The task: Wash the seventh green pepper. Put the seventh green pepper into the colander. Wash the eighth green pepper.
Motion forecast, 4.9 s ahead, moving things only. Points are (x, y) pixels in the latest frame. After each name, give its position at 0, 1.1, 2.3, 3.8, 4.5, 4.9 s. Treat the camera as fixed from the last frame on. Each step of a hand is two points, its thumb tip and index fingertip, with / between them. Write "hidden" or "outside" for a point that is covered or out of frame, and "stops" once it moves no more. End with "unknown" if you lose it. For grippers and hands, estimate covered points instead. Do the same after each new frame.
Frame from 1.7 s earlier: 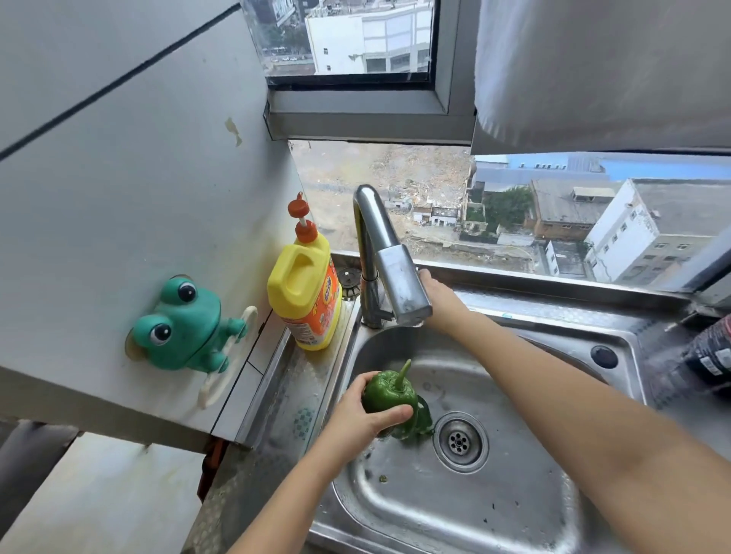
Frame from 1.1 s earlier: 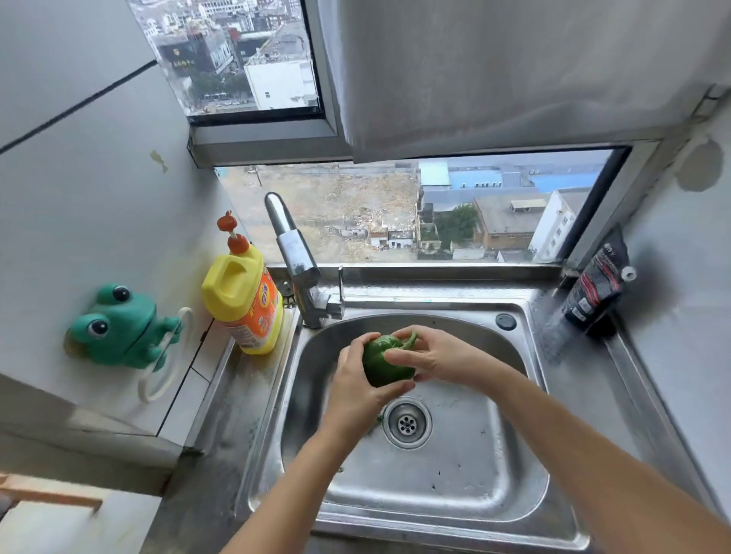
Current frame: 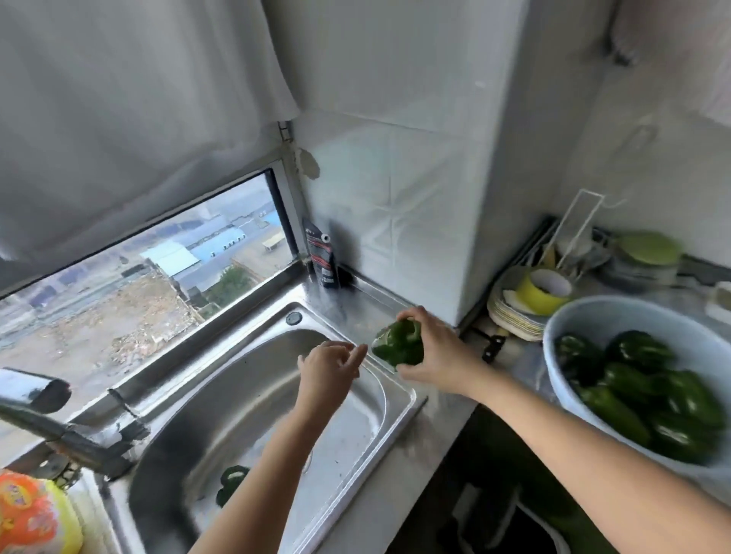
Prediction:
green bell pepper: (399, 343) (604, 322) hidden hidden hidden hidden
green bell pepper: (232, 484) (232, 484) (232, 484) (200, 430) (156, 455) (157, 445)
left hand: (371, 345)/(365, 377) (557, 367)/(562, 358) (199, 514)/(194, 505) (177, 419)/(200, 426) (117, 438)/(171, 434) (122, 431)/(174, 421)
right hand: (400, 364)/(403, 319) (604, 333)/(611, 297) (261, 435)/(267, 425) (196, 442)/(185, 415) (103, 395)/(115, 391) (136, 389)/(142, 394)

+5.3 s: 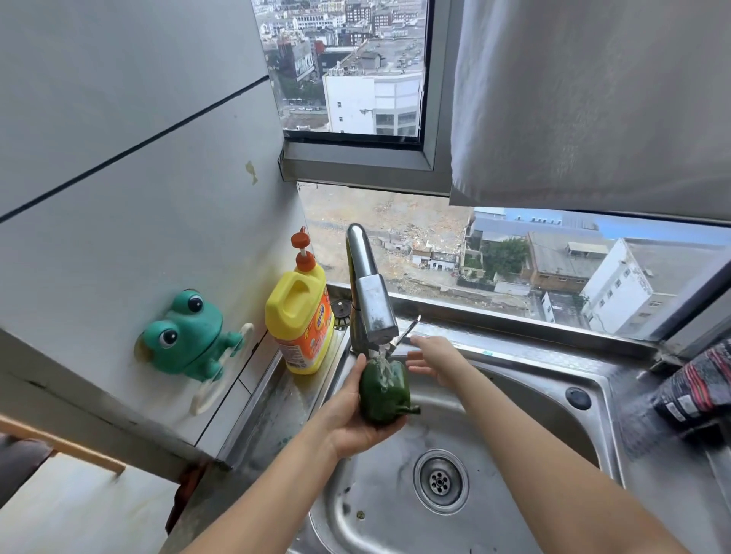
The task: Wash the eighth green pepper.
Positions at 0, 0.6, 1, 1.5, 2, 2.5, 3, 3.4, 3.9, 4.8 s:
green bell pepper: (384, 391) (369, 384) (370, 379) (378, 363) (375, 367) (380, 355) (384, 358) (385, 363) (380, 372) (377, 368)
left hand: (371, 353)/(403, 381) (378, 358)/(395, 357) (368, 348)/(388, 352) (374, 335)/(369, 333) (370, 330)/(388, 339) (391, 336)/(379, 325) (374, 323)/(392, 335) (393, 347)/(384, 324) (373, 335)/(395, 346) (389, 353)/(411, 368)
right hand: (410, 338)/(410, 345) (366, 365)/(368, 341) (366, 343)/(362, 353) (381, 328)/(373, 337) (372, 349)/(374, 337) (388, 329)/(378, 338) (385, 341)/(383, 342) (393, 329)/(377, 333) (374, 345)/(378, 345) (385, 342)/(369, 329)

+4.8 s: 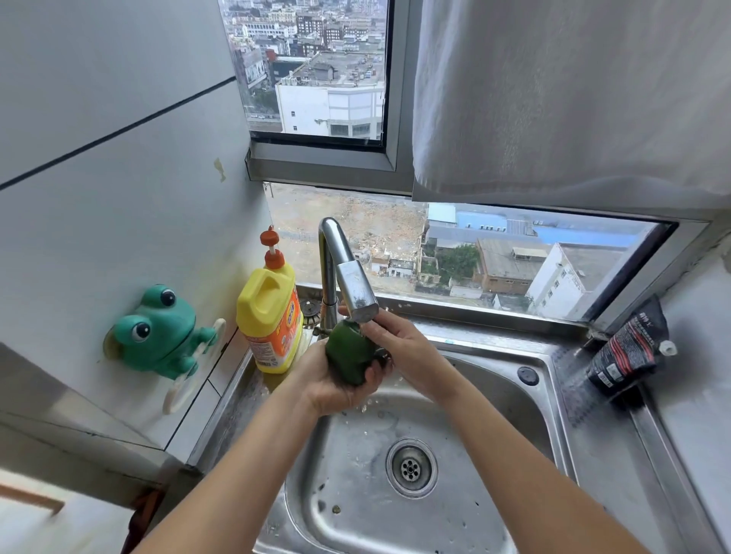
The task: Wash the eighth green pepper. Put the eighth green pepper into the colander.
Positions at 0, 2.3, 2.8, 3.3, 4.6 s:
green bell pepper: (352, 352) (354, 379) (339, 375) (353, 398) (497, 411)
chrome faucet lever: hidden hidden hidden (362, 329) (380, 337)
left hand: (362, 338)/(383, 351) (359, 368)/(365, 372) (334, 352)/(363, 369) (365, 390)/(362, 394) (426, 446)/(448, 385)

